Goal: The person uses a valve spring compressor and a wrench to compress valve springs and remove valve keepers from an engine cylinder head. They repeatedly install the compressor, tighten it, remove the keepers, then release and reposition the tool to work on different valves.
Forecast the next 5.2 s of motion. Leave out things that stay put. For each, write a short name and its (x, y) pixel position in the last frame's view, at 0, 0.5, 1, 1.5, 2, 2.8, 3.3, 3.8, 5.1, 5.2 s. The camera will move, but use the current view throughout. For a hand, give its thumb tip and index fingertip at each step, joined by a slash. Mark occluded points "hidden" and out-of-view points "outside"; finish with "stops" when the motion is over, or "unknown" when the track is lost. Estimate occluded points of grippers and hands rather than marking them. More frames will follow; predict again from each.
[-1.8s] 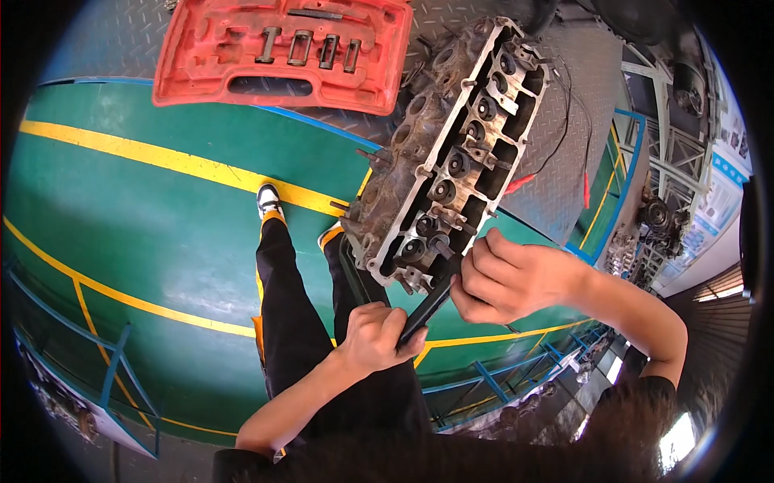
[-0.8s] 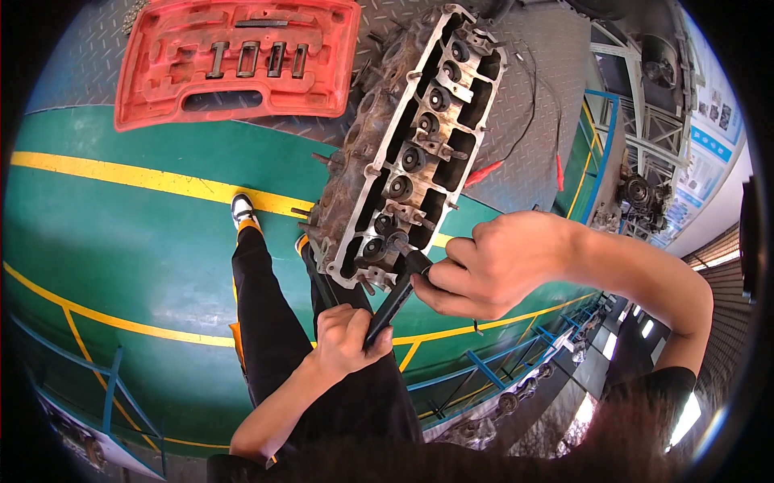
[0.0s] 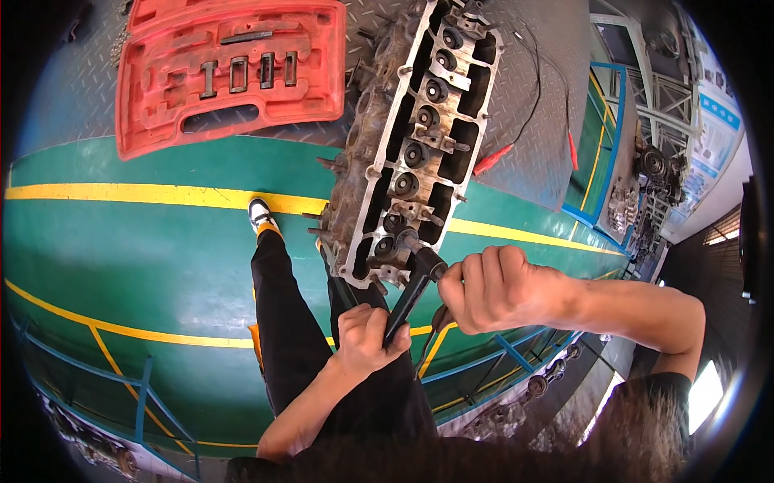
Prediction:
black valve spring compressor with bent handles: (415, 287) (427, 273) (416, 280) (411, 283) (409, 282) (408, 282) (408, 280) (406, 278) (394, 280) (396, 281)
left hand: (410, 320)/(382, 332) (418, 315)/(387, 328) (398, 321)/(366, 330) (398, 318)/(369, 324) (397, 315)/(364, 319) (385, 318)/(351, 314) (388, 314)/(350, 321) (388, 315)/(352, 323) (380, 316)/(346, 326) (380, 315)/(346, 325)
right hand: (482, 265)/(491, 271) (435, 284)/(482, 275) (426, 293)/(470, 288) (409, 275)/(460, 297) (428, 257)/(473, 279) (453, 245)/(465, 303) (482, 237)/(470, 293) (458, 262)/(483, 306) (459, 251)/(433, 245) (463, 246)/(435, 241)

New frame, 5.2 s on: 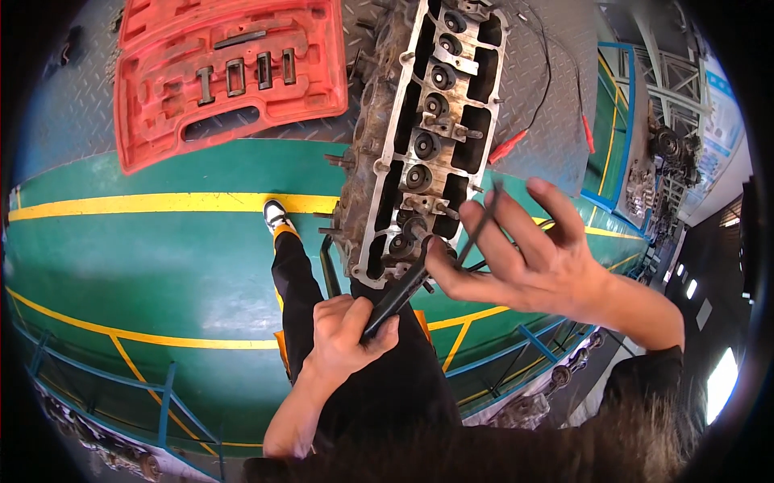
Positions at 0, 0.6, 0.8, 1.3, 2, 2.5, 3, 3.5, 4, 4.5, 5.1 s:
black valve spring compressor with bent handles: (411, 280) (410, 275) (407, 274) (405, 279) (407, 284) (421, 280) (423, 268) (433, 262) (429, 270) (434, 263) (434, 257)
left hand: (398, 316)/(363, 327) (390, 310)/(357, 324) (389, 308)/(356, 323) (383, 307)/(357, 324) (394, 308)/(370, 324) (408, 309)/(379, 324) (422, 308)/(396, 318) (429, 321)/(418, 285) (431, 320)/(416, 307) (436, 321)/(410, 298) (434, 320)/(415, 306)
right hand: (480, 241)/(449, 238) (473, 263)/(421, 264) (481, 248)/(429, 269) (501, 240)/(481, 219) (477, 237)/(473, 228) (491, 269)/(473, 251) (439, 284)/(438, 226) (420, 277)/(453, 230) (429, 301)/(447, 237) (425, 275)/(448, 226) (424, 279)/(448, 223)

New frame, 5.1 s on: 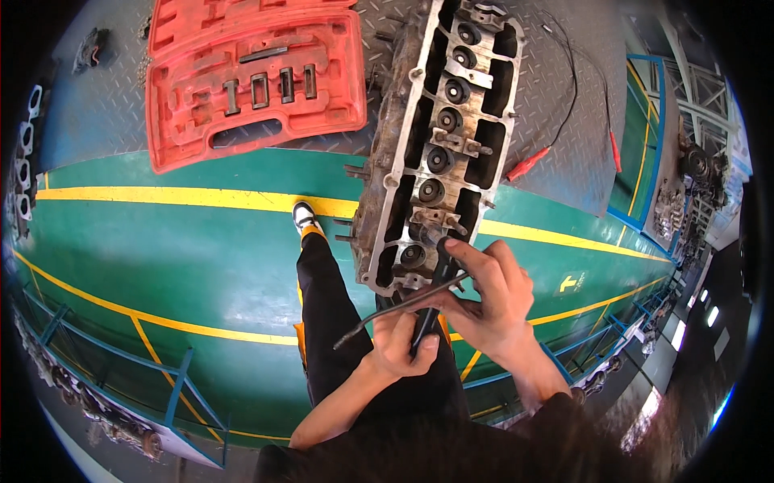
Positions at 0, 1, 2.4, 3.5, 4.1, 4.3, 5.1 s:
black valve spring compressor with bent handles: (440, 273) (436, 274) (421, 270) (424, 282) (426, 284) (413, 279) (358, 269)
left hand: (437, 334)/(420, 318) (417, 235)/(433, 255) (386, 264)/(392, 247) (341, 317)/(353, 290) (445, 283)/(373, 261) (440, 272)/(397, 245) (414, 267)/(379, 244)
right hand: (428, 294)/(450, 242) (453, 296)/(445, 249) (465, 295)/(482, 265) (464, 305)/(446, 289) (438, 351)/(436, 295) (445, 359)/(433, 331) (316, 336)/(316, 312)

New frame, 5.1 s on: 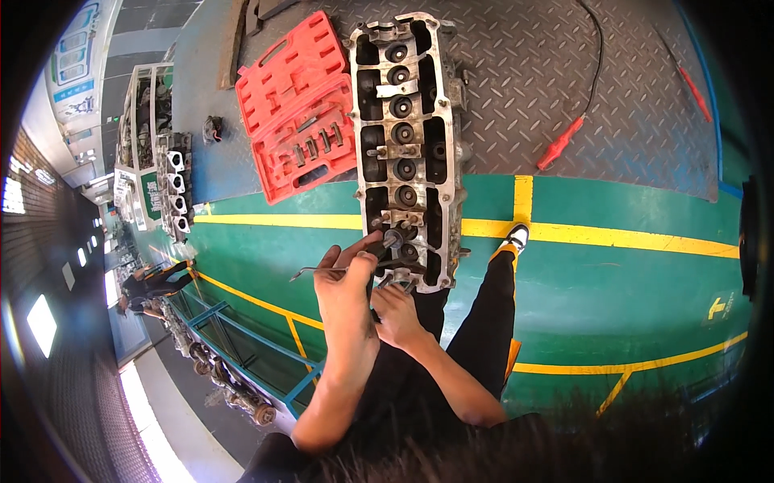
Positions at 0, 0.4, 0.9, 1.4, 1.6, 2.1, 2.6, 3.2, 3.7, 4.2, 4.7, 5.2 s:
black valve spring compressor with bent handles: (381, 263) (400, 253) (397, 245) (398, 263) (383, 267) (381, 264) (393, 275) (397, 255) (389, 264) (388, 279) (399, 261) (416, 275)
left hand: (366, 253)/(364, 239) (403, 248)/(353, 252) (417, 251)/(371, 250) (366, 236)/(380, 249) (352, 246)/(372, 262) (356, 240)/(366, 252) (370, 256)/(375, 236) (408, 264)/(400, 217) (471, 173)/(452, 205) (472, 159)/(470, 218) (479, 178)/(454, 212) (496, 326)/(477, 325)
right hand: (371, 321)/(367, 300) (380, 329)/(380, 302) (396, 298)/(405, 272) (385, 297)/(392, 281) (372, 317)/(383, 305) (373, 295)/(383, 308) (384, 304)/(390, 318) (375, 314)/(391, 319) (385, 313)/(399, 308) (391, 306)/(402, 331) (392, 323)/(398, 311) (396, 306)/(410, 318)

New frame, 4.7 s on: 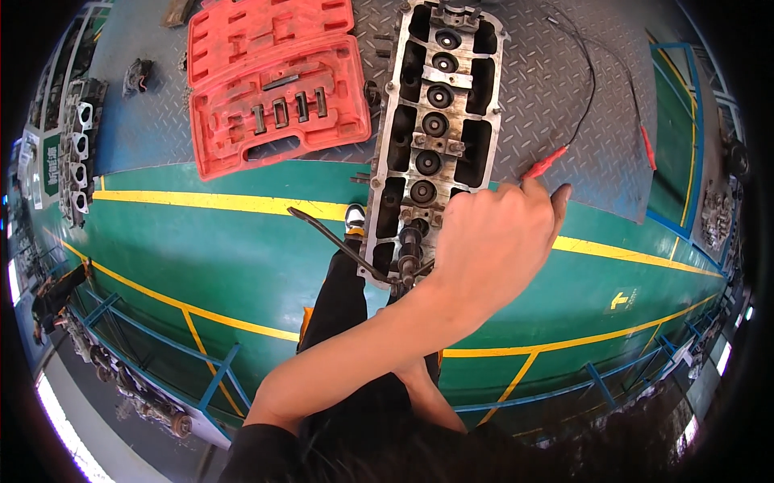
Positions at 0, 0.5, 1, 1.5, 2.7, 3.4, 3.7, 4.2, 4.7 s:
black valve spring compressor with bent handles: (409, 263) (411, 276) (389, 259) (364, 265) (382, 276) (381, 274) (382, 276) (377, 272) (387, 272)
left hand: (550, 198)/(518, 224) (513, 322)/(493, 323) (419, 366)/(414, 354) (365, 365)/(359, 314) (405, 326)/(404, 247) (405, 316)/(408, 236) (400, 319)/(410, 246) (396, 326)/(381, 288) (419, 322)/(423, 324)
right hand: (368, 328)/(376, 314) (381, 311)/(394, 321) (368, 319)/(380, 320) (365, 327)/(383, 334) (366, 350)/(384, 336) (361, 342)/(383, 338) (360, 345)/(379, 334) (358, 332)/(369, 327) (357, 346)/(376, 335)

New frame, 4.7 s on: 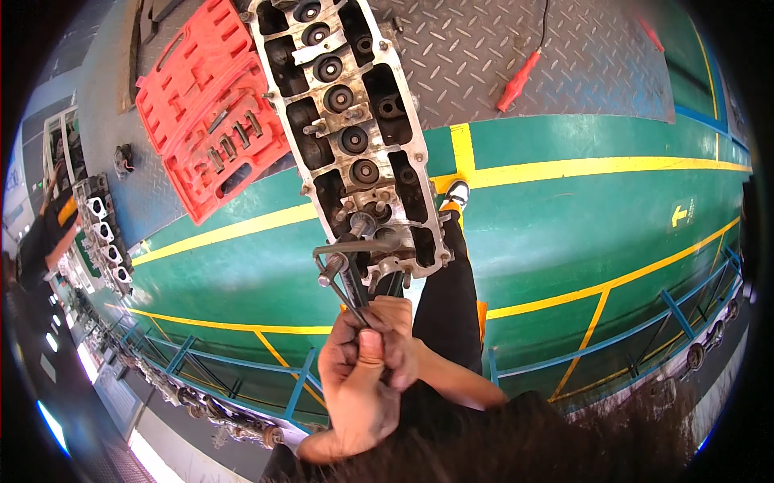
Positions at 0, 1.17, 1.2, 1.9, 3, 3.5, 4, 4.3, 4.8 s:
black valve spring compressor with bent handles: (347, 268) (368, 267) (368, 269) (359, 255) (378, 239) (380, 248) (393, 230) (393, 218) (390, 203)
left hand: (360, 324)/(376, 323) (268, 256)/(269, 245) (273, 255)/(275, 244) (352, 268)/(253, 223) (346, 226)/(318, 206) (347, 230)/(319, 201) (366, 192)/(337, 176) (364, 166)/(336, 157) (371, 145)/(338, 146)
right hand: (351, 344)/(370, 329) (366, 316)/(383, 329) (368, 315)/(384, 328) (365, 316)/(380, 325) (378, 300)/(395, 321) (380, 299)/(393, 316) (386, 269)/(396, 282) (382, 254)/(395, 267) (386, 232)/(393, 231)

